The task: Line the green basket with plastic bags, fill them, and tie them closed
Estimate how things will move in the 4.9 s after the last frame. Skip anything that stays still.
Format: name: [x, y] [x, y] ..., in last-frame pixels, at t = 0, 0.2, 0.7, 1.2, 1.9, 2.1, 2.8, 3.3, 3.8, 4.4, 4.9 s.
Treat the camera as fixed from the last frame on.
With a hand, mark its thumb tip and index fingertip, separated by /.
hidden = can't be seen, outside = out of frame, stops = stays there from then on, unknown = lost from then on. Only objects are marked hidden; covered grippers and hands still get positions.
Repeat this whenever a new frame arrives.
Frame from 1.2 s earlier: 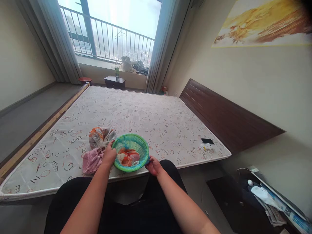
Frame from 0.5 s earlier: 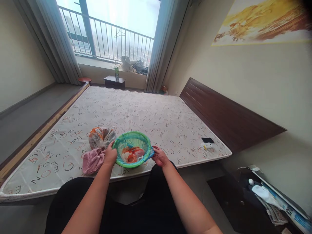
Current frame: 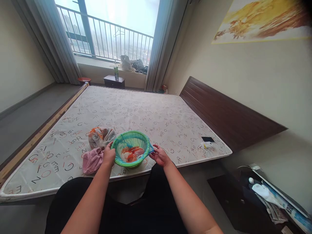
green plastic basket: [131, 149] [131, 149] [132, 152] [132, 152] [134, 155] stops
blue drawstring plastic bag with contents: [131, 150] [131, 150] [132, 153] [132, 153] [134, 156] stops
left hand: [115, 150]/[114, 141] [116, 149]/[114, 141] [117, 150]/[115, 142] [117, 151]/[116, 142] [119, 152]/[119, 143] stops
right hand: [152, 149]/[154, 146] [152, 149]/[154, 144] [152, 150]/[153, 147] [152, 156]/[151, 147] [151, 150]/[151, 151] [153, 150]/[155, 150] [155, 150]/[157, 150] stops

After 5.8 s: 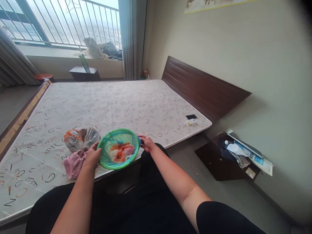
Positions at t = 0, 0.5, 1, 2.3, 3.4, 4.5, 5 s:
green plastic basket: [119, 149] [115, 145] [114, 146] [112, 152] [121, 156] [118, 153] [107, 153]
left hand: [102, 148]/[99, 141] [101, 149]/[99, 141] [101, 149]/[100, 141] [101, 151]/[100, 143] [105, 158]/[105, 152] unknown
right hand: [137, 137]/[138, 135] [137, 137]/[138, 135] [138, 139]/[138, 138] [141, 142]/[142, 142] [140, 144]/[140, 143] [139, 137]/[142, 139] [130, 136]/[131, 137]

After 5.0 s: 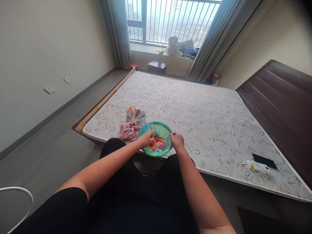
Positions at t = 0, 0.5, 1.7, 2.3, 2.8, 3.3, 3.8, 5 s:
green plastic basket: [156, 139] [158, 135] [158, 135] [157, 137] [156, 137] [174, 133] stops
blue drawstring plastic bag with contents: [156, 140] [153, 135] [159, 133] [157, 136] [152, 137] [163, 130] [163, 131] [168, 133]
left hand: [154, 139]/[155, 131] [158, 134]/[161, 129] [157, 126]/[158, 125] [164, 132]/[164, 130] [157, 124]/[159, 121] [150, 113]/[151, 110] [164, 120]/[165, 117] [171, 120]/[173, 114]
right hand: [170, 134]/[170, 136] [172, 133]/[172, 134] [168, 135]/[166, 128] [164, 137]/[169, 136] [169, 136]/[168, 138] [176, 138]/[176, 141] [165, 135]/[177, 127] [162, 130]/[169, 112]

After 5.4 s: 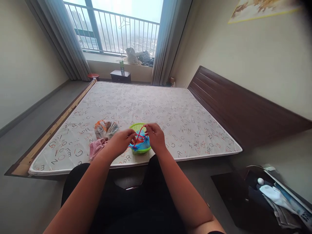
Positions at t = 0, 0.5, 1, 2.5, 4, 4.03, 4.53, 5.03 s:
left hand: [137, 134]/[137, 138] [134, 129]/[135, 132] [137, 130]/[136, 134] [143, 136]/[145, 132] [138, 133]/[137, 137] [138, 133]/[137, 137] [138, 140]/[139, 143] [135, 137]/[137, 141]
right hand: [147, 126]/[144, 127] [136, 133]/[133, 128] [141, 132]/[138, 131] [149, 126]/[145, 121] [134, 143]/[136, 145] [134, 143]/[136, 145] [137, 141]/[137, 139] [147, 132]/[148, 131]

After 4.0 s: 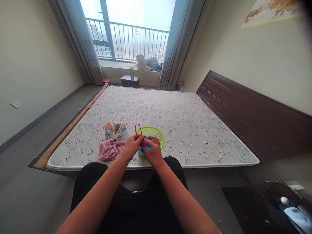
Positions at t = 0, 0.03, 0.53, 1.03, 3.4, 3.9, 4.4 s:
blue drawstring plastic bag with contents: [145, 149] [145, 149] [145, 149] [147, 146] [92, 126] stops
pink cloth: [110, 150] [110, 150] [110, 150] [110, 150] hidden hidden [116, 143]
left hand: [146, 135]/[145, 139] [147, 136]/[145, 140] [146, 143]/[147, 146] [143, 139]/[145, 144] unknown
right hand: [143, 145]/[144, 147] [142, 146]/[144, 147] [145, 143]/[145, 142] [155, 135]/[156, 134] [160, 156]/[157, 157] [160, 156]/[157, 157] [162, 154]/[160, 154]

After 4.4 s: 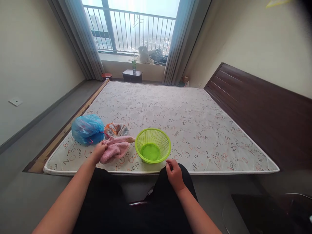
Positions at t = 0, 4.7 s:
green plastic basket: [153, 146] [157, 153]
pink cloth: [116, 149] [135, 147]
right hand: [168, 163]/[165, 162] [170, 159]/[174, 151]

